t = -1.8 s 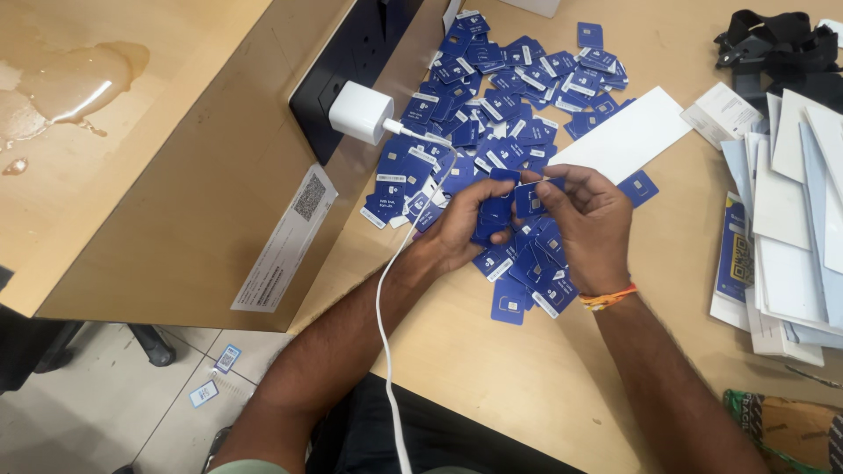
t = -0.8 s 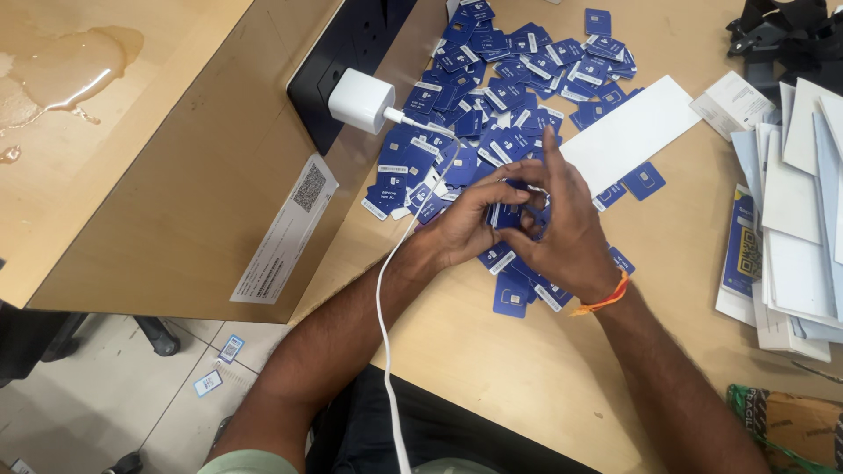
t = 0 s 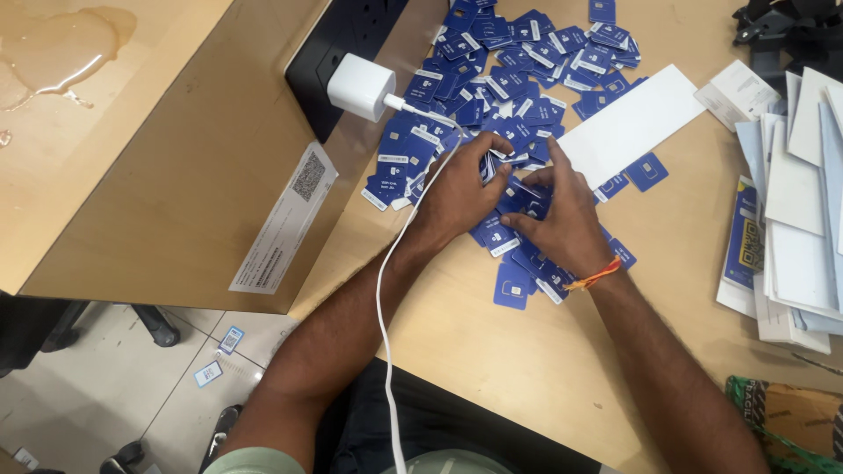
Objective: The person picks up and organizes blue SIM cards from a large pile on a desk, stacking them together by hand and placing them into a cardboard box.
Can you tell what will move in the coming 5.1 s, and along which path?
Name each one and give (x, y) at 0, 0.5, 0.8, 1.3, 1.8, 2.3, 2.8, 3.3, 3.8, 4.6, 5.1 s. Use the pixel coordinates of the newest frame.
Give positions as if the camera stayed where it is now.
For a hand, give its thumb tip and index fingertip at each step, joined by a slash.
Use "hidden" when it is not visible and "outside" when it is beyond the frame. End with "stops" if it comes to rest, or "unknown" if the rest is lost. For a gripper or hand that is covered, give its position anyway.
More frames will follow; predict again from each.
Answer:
stack of blue SIM cards: (490, 167) (500, 186) (487, 167) (487, 167) (496, 170) (489, 168) (501, 179) (508, 200) (498, 207) (543, 230) (516, 191)
blue SIM card with white label: hidden (528, 199) (522, 199) (553, 167) (558, 155) (564, 157) (545, 174) (517, 197) hidden hidden hidden
small bunch of blue SIM cards: hidden hidden hidden hidden hidden hidden hidden hidden hidden (582, 241) (611, 225)
left hand: (509, 169)/(507, 149) (511, 190)/(513, 167) (504, 167)/(503, 148) (519, 155)/(519, 152) (528, 165)/(529, 166) (517, 166)/(519, 163) (532, 180)/(540, 172) (494, 137)/(540, 166) (519, 155)/(539, 162) (551, 260)/(559, 202) (538, 224)/(545, 176)
right hand: (502, 226)/(554, 137) (507, 224)/(544, 143) (515, 219)/(543, 146) (547, 179)/(567, 133) (553, 172)/(567, 138) (578, 159)/(571, 132) (551, 173)/(555, 139) (525, 190)/(519, 172) (491, 238)/(535, 133) (557, 266)/(608, 205) (588, 232)/(616, 199)

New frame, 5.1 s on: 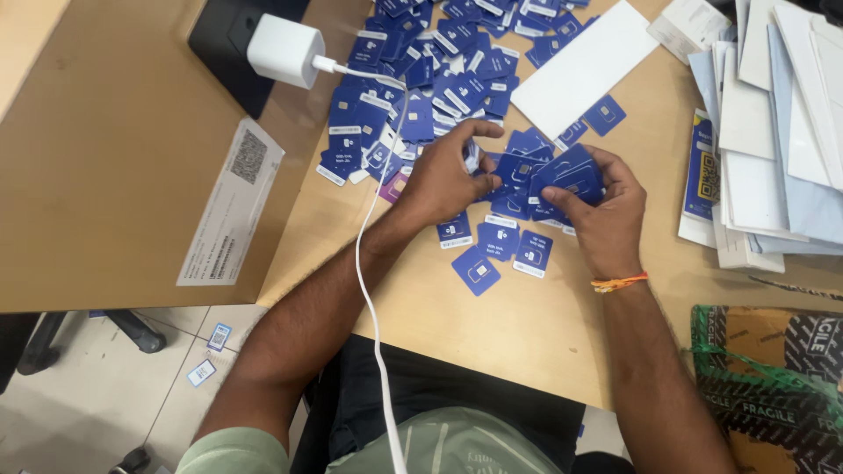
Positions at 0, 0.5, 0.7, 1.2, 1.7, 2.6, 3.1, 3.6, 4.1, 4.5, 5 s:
stack of blue SIM cards: (472, 157) (428, 119) (440, 128) (457, 143) (445, 156) (460, 158) (459, 161) (456, 159) (464, 157) (481, 169) (444, 137)
small bunch of blue SIM cards: (569, 180) (519, 157) (518, 133) (513, 144) (508, 133) (469, 142) hidden hidden hidden hidden hidden
handful of blue SIM cards: hidden hidden hidden hidden hidden hidden hidden hidden (498, 165) (510, 168) (496, 139)
left hand: (497, 188)/(498, 138) (473, 132)/(453, 88) (485, 145)/(470, 101) (498, 163)/(490, 114) (462, 105)/(486, 109) (449, 100)/(489, 127) (471, 121)/(492, 113) (472, 136)/(485, 112) (486, 170)/(483, 129) (500, 194)/(488, 142) (488, 144)/(484, 124)
right hand: (547, 190)/(572, 153) (505, 160)/(537, 107) (505, 159)/(541, 105) (523, 145)/(530, 120) (516, 131)/(511, 111) (471, 163)/(470, 106) (451, 204)/(492, 66) (454, 199)/(495, 65) (485, 214)/(504, 91) (509, 208)/(506, 106) (511, 137)/(502, 119)

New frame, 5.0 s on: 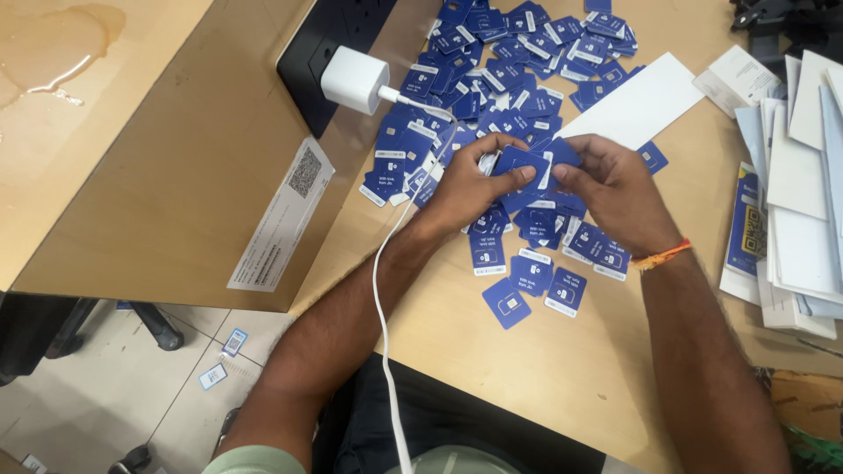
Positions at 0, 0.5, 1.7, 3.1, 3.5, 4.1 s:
stack of blue SIM cards: (489, 165) (478, 160) (483, 163) (497, 157) (493, 175) (508, 187)
handful of blue SIM cards: (540, 171) (542, 150) (533, 146) (514, 166) (506, 163) (548, 174)
left hand: (532, 175)/(528, 155) (519, 159)/(518, 140) (519, 157)/(518, 123) (516, 150)/(513, 128) (491, 155)/(541, 125) (513, 150)/(543, 148)
right hand: (555, 171)/(547, 152) (555, 156)/(556, 137) (544, 165)/(552, 134) (511, 189)/(514, 164) (523, 182)/(553, 126) (519, 204)/(548, 101)

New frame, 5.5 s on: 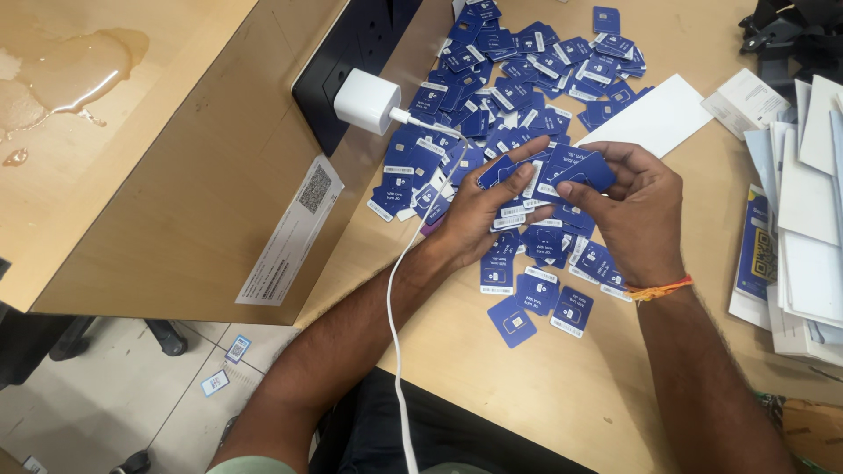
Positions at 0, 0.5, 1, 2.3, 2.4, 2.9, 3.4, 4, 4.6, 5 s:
stack of blue SIM cards: (510, 192) (512, 185) (506, 181) (510, 195) (505, 196) (512, 201) (517, 209) (516, 212) (512, 221) (512, 211)
handful of blue SIM cards: (577, 174) (599, 164) (582, 175) (571, 174) (567, 175) (557, 186) (541, 193) (525, 203) hidden hidden
left hand: (529, 165)/(549, 143) (513, 153)/(541, 140) (517, 160)/(535, 138) (488, 132)/(533, 147) (489, 134)/(534, 147) (539, 172)/(551, 160) (532, 171)/(555, 152) (529, 159)/(552, 192) (536, 170)/(556, 187) (526, 154)/(554, 171)
right hand: (564, 187)/(579, 154) (582, 175)/(598, 148) (580, 171)/(588, 154) (575, 171)/(581, 156) (570, 174)/(576, 160) (538, 192)/(545, 164) (528, 212)/(548, 161) (513, 227)/(542, 146) (498, 264)/(572, 130) (497, 262)/(579, 128)

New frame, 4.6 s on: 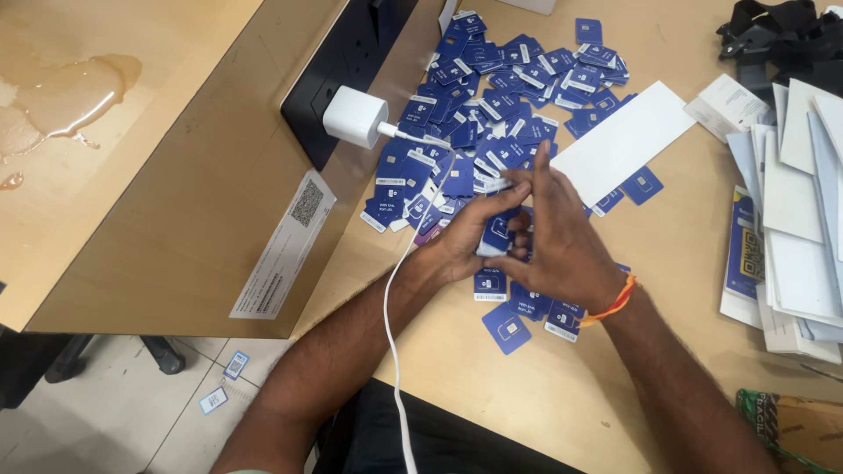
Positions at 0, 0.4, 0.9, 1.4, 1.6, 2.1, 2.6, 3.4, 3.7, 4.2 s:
stack of blue SIM cards: (498, 232) (498, 222) (469, 179) (507, 207) (517, 211) (528, 211) (542, 221) (539, 211) (551, 210) (532, 193)
blue SIM card with white label: hidden hidden (537, 240) (555, 247) (576, 230) (599, 216) (580, 224) hidden hidden hidden
left hand: (519, 181)/(540, 197) (509, 166)/(537, 181) (507, 172)/(510, 170) (531, 210)/(529, 191) (545, 214)/(543, 200) (566, 214)/(561, 215) (572, 220)/(585, 212) (560, 226)/(561, 187) (560, 229)/(552, 195) (561, 209)/(555, 191)
right hand: (486, 274)/(549, 143) (485, 272)/(555, 141) (537, 233)/(558, 160) (541, 270)/(554, 231) (558, 243)/(567, 215) (592, 215)/(614, 191) (566, 226)/(601, 191) (550, 241)/(613, 189) (549, 241)/(607, 190) (563, 227)/(581, 206)

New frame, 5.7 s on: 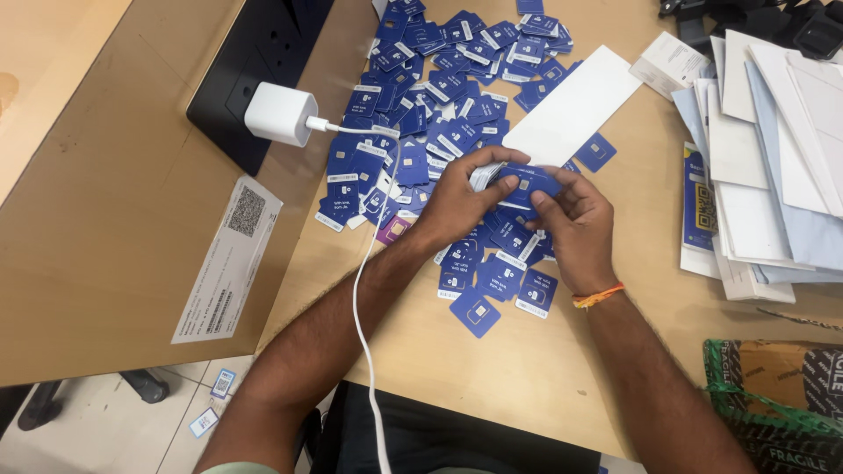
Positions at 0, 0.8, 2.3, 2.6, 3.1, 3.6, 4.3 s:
stack of blue SIM cards: (485, 176) (494, 200) (495, 194) (483, 208) (508, 213) (498, 204) (482, 180)
small bunch of blue SIM cards: (527, 188) (528, 199) (519, 206) (486, 212) hidden hidden hidden
small bunch of blue SIM cards: hidden hidden hidden hidden hidden (524, 210) (526, 192)
left hand: (517, 186)/(527, 162) (491, 208)/(525, 172) (521, 195)/(530, 175) (501, 168)/(509, 163) (521, 200)/(538, 175) (517, 222)/(506, 177) (522, 190)/(516, 182)
right hand: (536, 195)/(539, 171) (533, 215)/(538, 189) (513, 222)/(533, 179) (511, 215)/(580, 154) (492, 239)/(573, 141) (511, 252)/(562, 162) (536, 206)/(543, 180)

